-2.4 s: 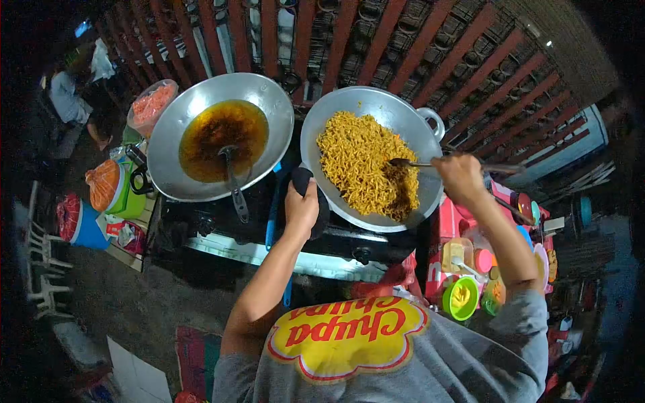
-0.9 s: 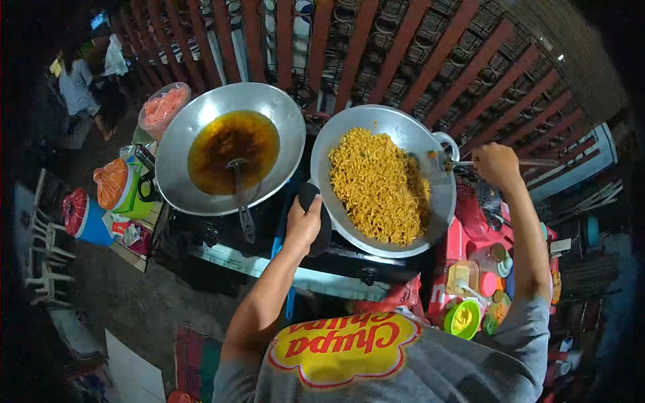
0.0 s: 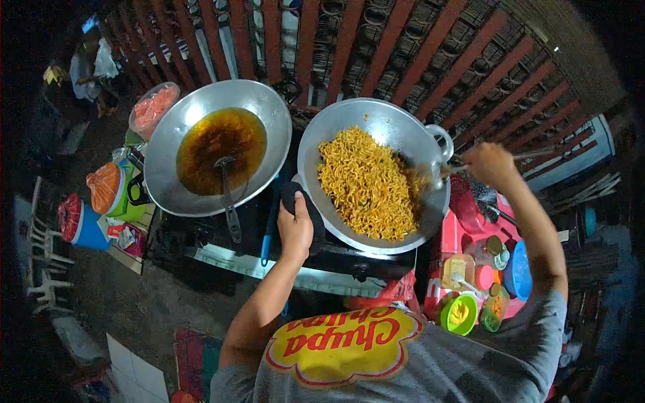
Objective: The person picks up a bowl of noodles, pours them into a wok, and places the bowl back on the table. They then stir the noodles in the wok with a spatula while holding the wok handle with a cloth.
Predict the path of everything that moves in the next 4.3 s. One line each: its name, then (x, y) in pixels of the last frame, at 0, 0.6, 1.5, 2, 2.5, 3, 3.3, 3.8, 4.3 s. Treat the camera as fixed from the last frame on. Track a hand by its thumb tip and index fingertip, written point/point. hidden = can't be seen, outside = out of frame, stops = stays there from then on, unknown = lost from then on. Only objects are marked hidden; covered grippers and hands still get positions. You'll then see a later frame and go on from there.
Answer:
long metal spatula: (466, 166) (448, 168) (441, 156) (463, 173) (440, 174) (473, 158) (424, 204) (457, 173) (469, 165)
black cloth pot holder: (304, 212) (304, 211) (298, 200) (297, 202) (299, 203) stops
right hand: (465, 169)/(468, 166) (449, 171)/(451, 166) (444, 156)/(446, 153) (464, 172)/(463, 170) (442, 174)/(440, 168) (481, 161)/(479, 156) (414, 204)/(415, 200) (464, 176)/(462, 170) (476, 170)/(474, 164)

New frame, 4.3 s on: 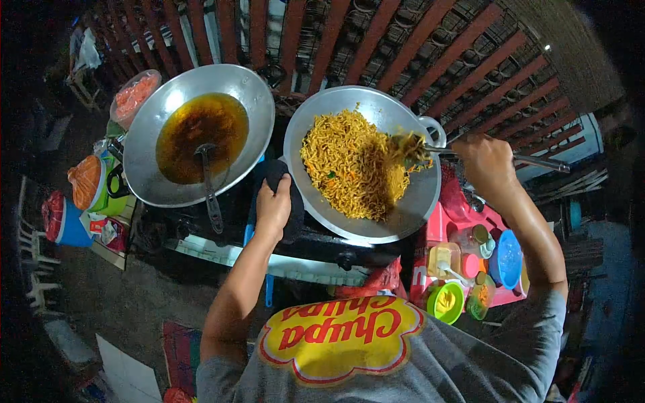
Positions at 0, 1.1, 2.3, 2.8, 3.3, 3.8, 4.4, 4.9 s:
long metal spatula: (459, 152) (462, 145) (416, 145) (449, 137) (429, 139) (422, 144) (430, 190) (430, 190)
black cloth pot holder: (282, 194) (283, 196) (282, 194) (286, 199) (284, 198) (279, 227) (199, 338) (220, 386)
left hand: (287, 175)/(280, 176) (286, 176)/(279, 176) (282, 174)/(277, 176) (282, 177)/(282, 181) (282, 177)/(276, 184) (269, 206)/(261, 205) (187, 334)/(195, 320) (208, 386)/(213, 378)
right hand: (467, 157)/(464, 152) (467, 149)/(459, 142) (415, 146)/(417, 143) (446, 137)/(450, 134) (433, 141)/(432, 137) (438, 155)/(429, 145) (363, 253)/(373, 248) (339, 268)/(354, 262)

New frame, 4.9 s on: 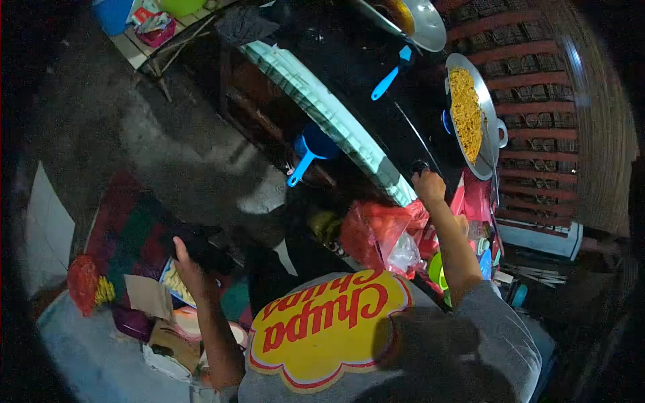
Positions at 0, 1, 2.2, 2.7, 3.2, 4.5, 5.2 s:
long metal spatula: (495, 161) (495, 161) (523, 141) (489, 149) (521, 136) (517, 153) (499, 166)
black cloth pot holder: (200, 248) (215, 246) (439, 98) (438, 97) (438, 97) (441, 91) (445, 95)
yellow fried noodles: (465, 113) (465, 113) (471, 114) (453, 113) (476, 106) stops
left hand: (184, 240)/(191, 233) (197, 238)/(195, 231) (453, 74)/(435, 86) (450, 81)/(424, 73) (450, 82)/(424, 79) (453, 84)/(427, 77) (461, 83)/(431, 78)
right hand: (414, 174)/(424, 177) (415, 173)/(425, 178) (526, 144)/(525, 140) (493, 146)/(491, 146) (528, 139)/(527, 137) (525, 151)/(523, 153) (503, 160)/(502, 164)

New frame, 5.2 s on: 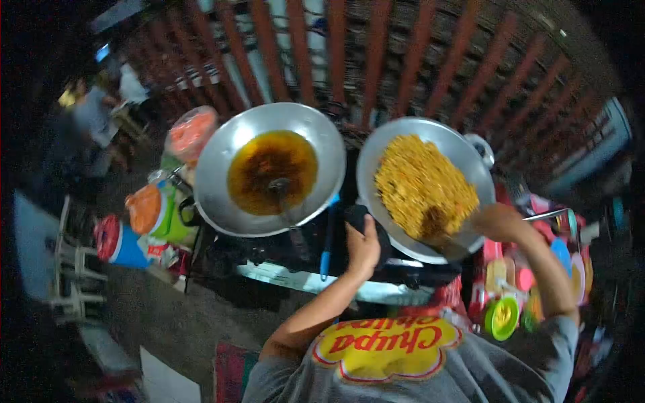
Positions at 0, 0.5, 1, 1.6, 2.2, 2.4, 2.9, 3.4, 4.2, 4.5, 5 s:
long metal spatula: (484, 225) (474, 209) (484, 233) (493, 204) (506, 210) (458, 229) (493, 196) (482, 220) (500, 179) (499, 198) (490, 189)
left hand: (370, 214)/(353, 216) (367, 217)/(356, 211) (370, 219)/(358, 215) (373, 219)/(359, 214) (375, 222)/(360, 214) (374, 221)/(357, 213) (374, 222)/(357, 214) (377, 224)/(358, 214) (375, 223)/(358, 213) (369, 215)/(355, 203) (368, 214)/(351, 205)
right hand: (479, 227)/(483, 226) (473, 210)/(472, 211) (477, 232)/(475, 226) (494, 208)/(489, 199) (504, 204)/(504, 201) (449, 227)/(449, 223) (496, 199)/(493, 193) (467, 215)/(465, 213) (497, 186)/(493, 178) (497, 195)/(499, 192) (491, 191)/(488, 186)

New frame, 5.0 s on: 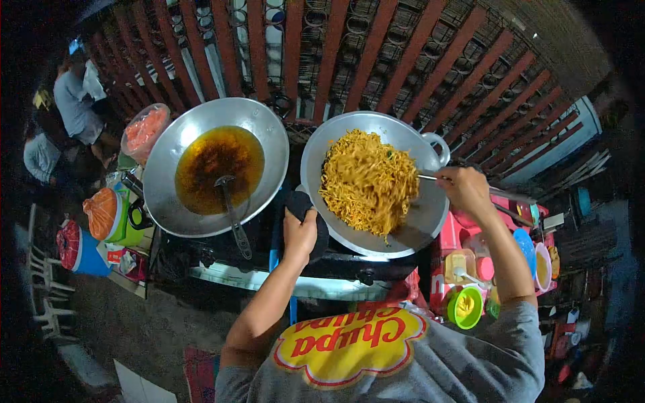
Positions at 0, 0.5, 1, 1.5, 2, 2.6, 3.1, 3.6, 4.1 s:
long metal spatula: (441, 179) (464, 148) (435, 163) (434, 144) (442, 149) (417, 159) (444, 128) (424, 140) (423, 168)
left hand: (313, 209)/(296, 200) (309, 204)/(293, 197) (307, 202)/(289, 199) (307, 197)/(291, 197) (307, 196)/(290, 199) (307, 194)/(293, 199) (309, 197)/(286, 203) stops
right hand: (443, 181)/(440, 177) (457, 151)/(457, 151) (436, 165)/(435, 160) (426, 149)/(427, 146) (445, 152)/(446, 146) (411, 163)/(410, 161) (444, 132)/(446, 129) (426, 145)/(425, 141) (421, 169)/(419, 166)

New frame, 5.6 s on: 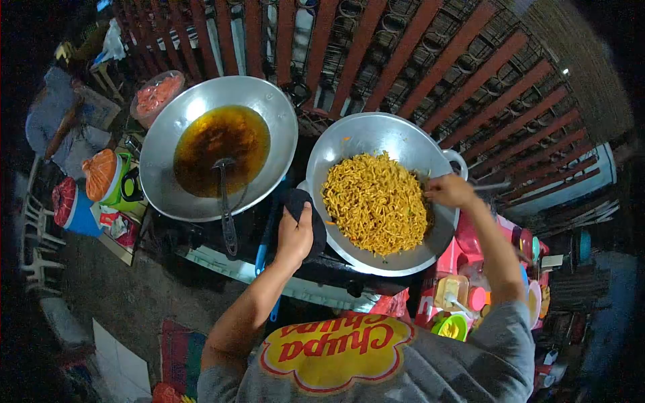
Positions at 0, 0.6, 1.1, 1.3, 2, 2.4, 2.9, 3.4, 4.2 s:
long metal spatula: (438, 191) (467, 167) (429, 176) (456, 166) (437, 195) (466, 174) (432, 217) (447, 202) (466, 224)
right hand: (436, 195)/(435, 190) (471, 170)/(472, 166) (420, 178)/(420, 173) (457, 167)/(459, 162) (431, 198)/(432, 196) (464, 175)/(465, 171) (424, 216)/(424, 212) (447, 208)/(446, 202) (469, 219)/(467, 216)

